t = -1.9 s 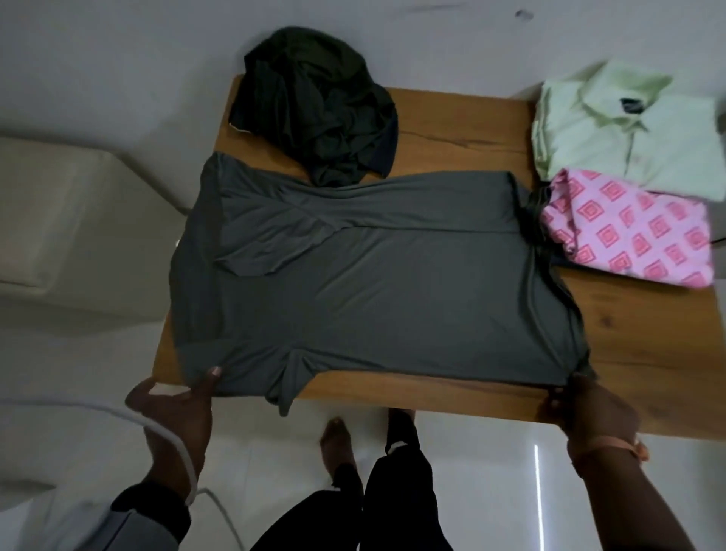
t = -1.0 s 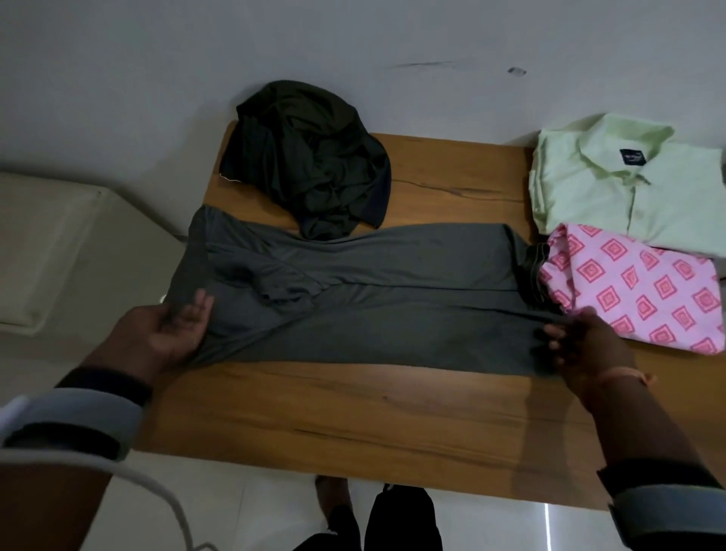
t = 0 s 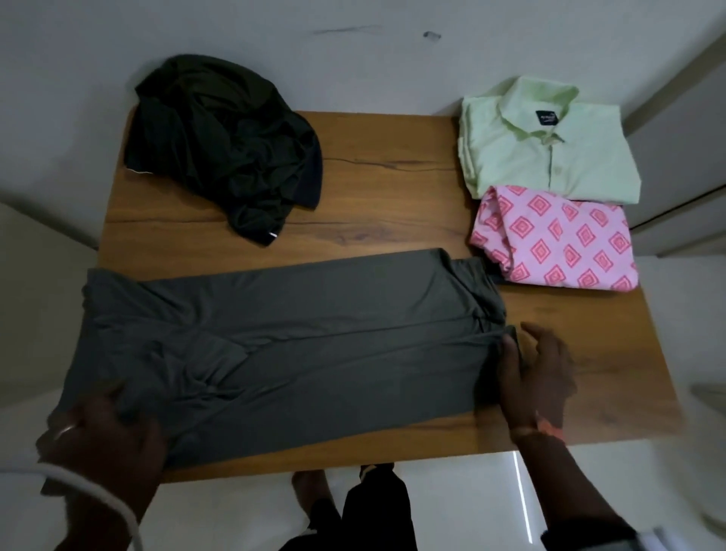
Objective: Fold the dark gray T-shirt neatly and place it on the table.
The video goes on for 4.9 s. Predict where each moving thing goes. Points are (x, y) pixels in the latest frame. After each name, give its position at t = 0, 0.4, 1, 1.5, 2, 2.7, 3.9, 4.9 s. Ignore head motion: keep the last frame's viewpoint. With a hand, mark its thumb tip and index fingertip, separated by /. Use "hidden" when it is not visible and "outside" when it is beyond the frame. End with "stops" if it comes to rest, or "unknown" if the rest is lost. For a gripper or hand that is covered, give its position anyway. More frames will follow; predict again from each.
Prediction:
dark gray T-shirt with white lettering: (295, 358) (294, 353) (273, 350) (314, 366) (307, 360) (317, 383) (358, 347) (257, 320)
left hand: (154, 415)/(115, 391) (237, 355)/(204, 321) (409, 297)/(409, 280) (377, 278)/(362, 261) (343, 245)/(338, 259) (397, 250)/(378, 264) (430, 260)/(463, 231) (251, 243)/(278, 235)
right hand: (506, 337)/(520, 328) (508, 278)/(520, 295) (474, 276)/(489, 278) (363, 392)/(396, 336) (365, 444)/(376, 434) (363, 372)/(371, 355) (464, 329)/(484, 331) (313, 379)/(325, 378)

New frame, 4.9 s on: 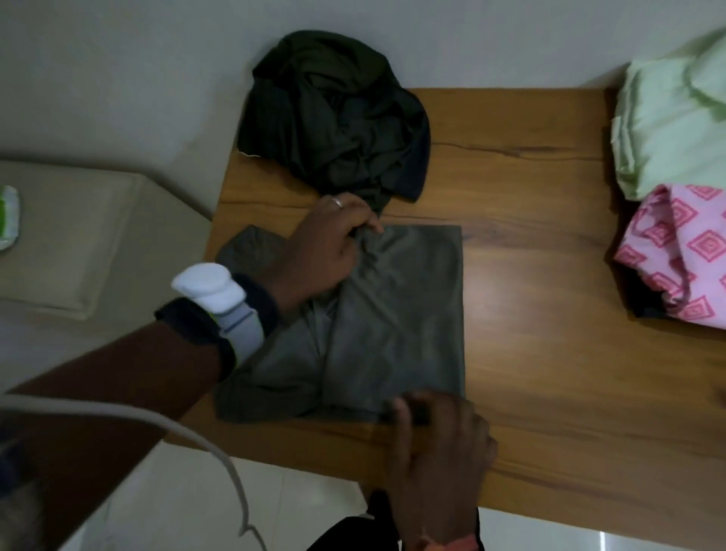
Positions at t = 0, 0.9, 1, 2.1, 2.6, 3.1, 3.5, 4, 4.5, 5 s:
dark gray T-shirt with white lettering: (346, 324) (232, 325) (210, 294) (251, 346) (365, 372) (539, 401) outside outside outside outside
left hand: (349, 239)/(376, 233) (399, 215)/(381, 224) (324, 193)/(326, 215) (293, 286)/(297, 218) (331, 336)/(328, 303) (478, 401)/(438, 339) outside/(667, 157) outside outside outside
right hand: (398, 402)/(411, 401) (374, 403)/(386, 395) (340, 413)/(336, 399) (284, 384)/(330, 361) (438, 368)/(457, 364) (569, 403)/(570, 374) outside outside outside outside

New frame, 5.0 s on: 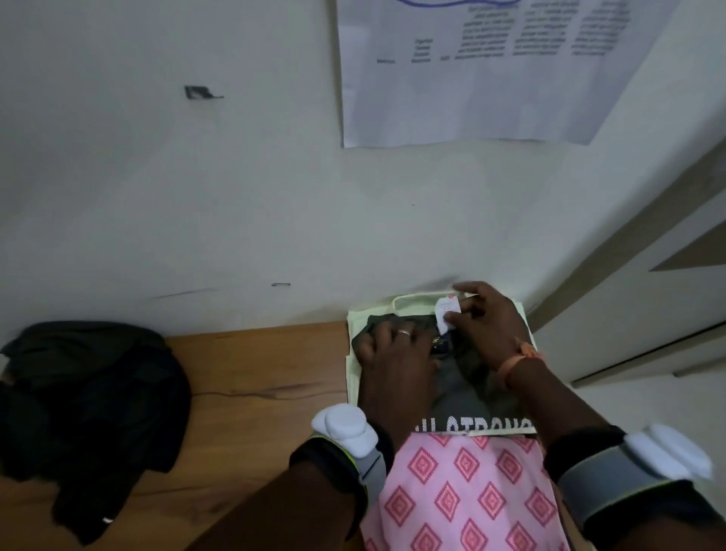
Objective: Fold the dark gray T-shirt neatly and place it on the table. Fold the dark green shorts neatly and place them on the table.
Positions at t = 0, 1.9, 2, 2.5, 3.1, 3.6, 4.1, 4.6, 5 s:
dark gray T-shirt with white lettering: (448, 375) (415, 496) stops
dark green shorts with navy side panels: (91, 426) (99, 435) (68, 457) outside hidden hidden hidden outside outside
left hand: (433, 365)/(432, 337) (54, 426)/(37, 417) outside/(6, 424) unknown
right hand: (450, 318)/(450, 297) (25, 492)/(99, 392) (28, 548)/(111, 420) outside unknown

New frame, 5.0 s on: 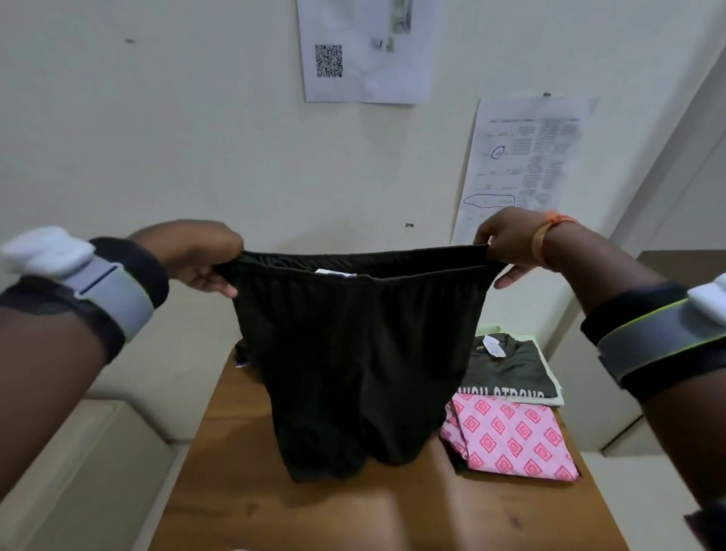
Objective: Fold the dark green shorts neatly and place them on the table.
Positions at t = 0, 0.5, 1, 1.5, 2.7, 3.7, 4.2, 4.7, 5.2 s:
dark green shorts with navy side panels: (357, 358) (366, 306) (375, 350) (338, 368) (365, 354) (385, 498) (386, 462) (381, 480) (381, 490)
left hand: (229, 255)/(244, 274) (216, 220)/(241, 206) (347, 184)/(375, 151) (303, 216)/(312, 216) (355, 265)/(344, 244) outside (345, 508)/(336, 468) outside/(356, 498) (343, 549)/(340, 531)
right hand: (500, 258)/(479, 263) (511, 226)/(511, 208) (371, 170)/(375, 148) (305, 322)/(342, 261) (402, 262)/(414, 250) outside (405, 523)/(416, 479) outside/(392, 496) outside/(407, 513)

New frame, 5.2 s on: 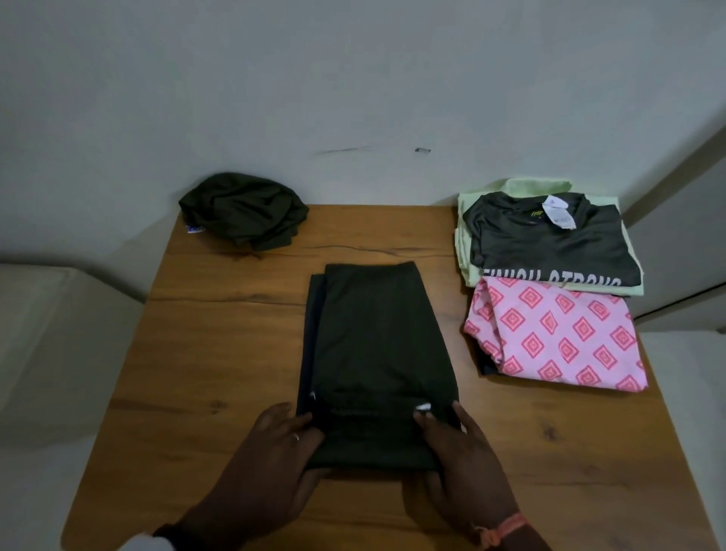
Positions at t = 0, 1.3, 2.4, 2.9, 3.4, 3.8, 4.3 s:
dark green shorts with navy side panels: (380, 364) (343, 376) (517, 375) (565, 340) stops
dark olive green shorts: (244, 210) (244, 210) (244, 210) (244, 210) (240, 217) (244, 258) (338, 195)
left hand: (329, 473)/(325, 446) (353, 345)/(305, 338) (528, 338)/(530, 306) (410, 255)/(401, 236) (239, 263)/(231, 249) (187, 234)/(201, 252) (251, 90)/(281, 104)
right hand: (428, 476)/(414, 427) (390, 343)/(438, 333) (540, 319)/(545, 302) (440, 255)/(446, 247) (251, 250)/(244, 211) (239, 217)/(240, 234) (390, 110)/(364, 142)

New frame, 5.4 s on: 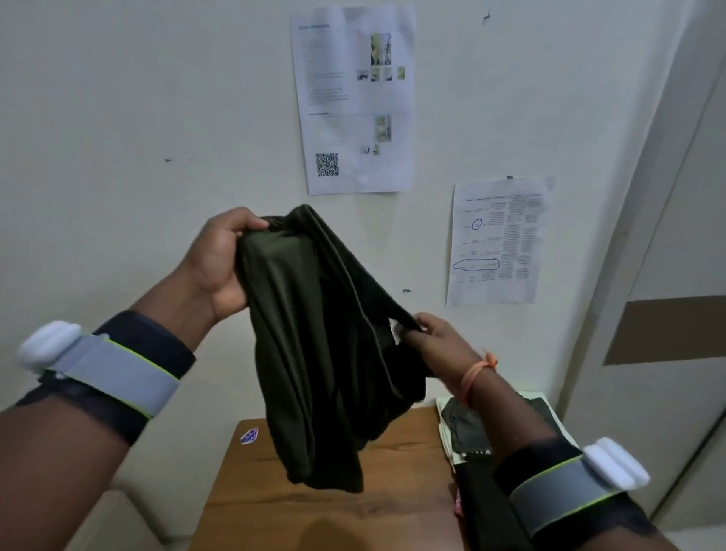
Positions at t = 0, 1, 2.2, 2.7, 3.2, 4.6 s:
dark olive green shorts: (323, 347) (289, 313) (363, 314) (384, 351) (394, 353) (385, 451)
left hand: (266, 225)/(293, 231) (175, 170)/(195, 168) (289, 220)/(285, 230) (346, 263)/(348, 268) (375, 289)/(372, 284) (348, 345)/(351, 341)
right hand: (393, 332)/(396, 338) (313, 298)/(305, 306) (458, 197)/(456, 206) (418, 230)/(430, 242) (379, 298)/(383, 280) (417, 342)/(411, 344)

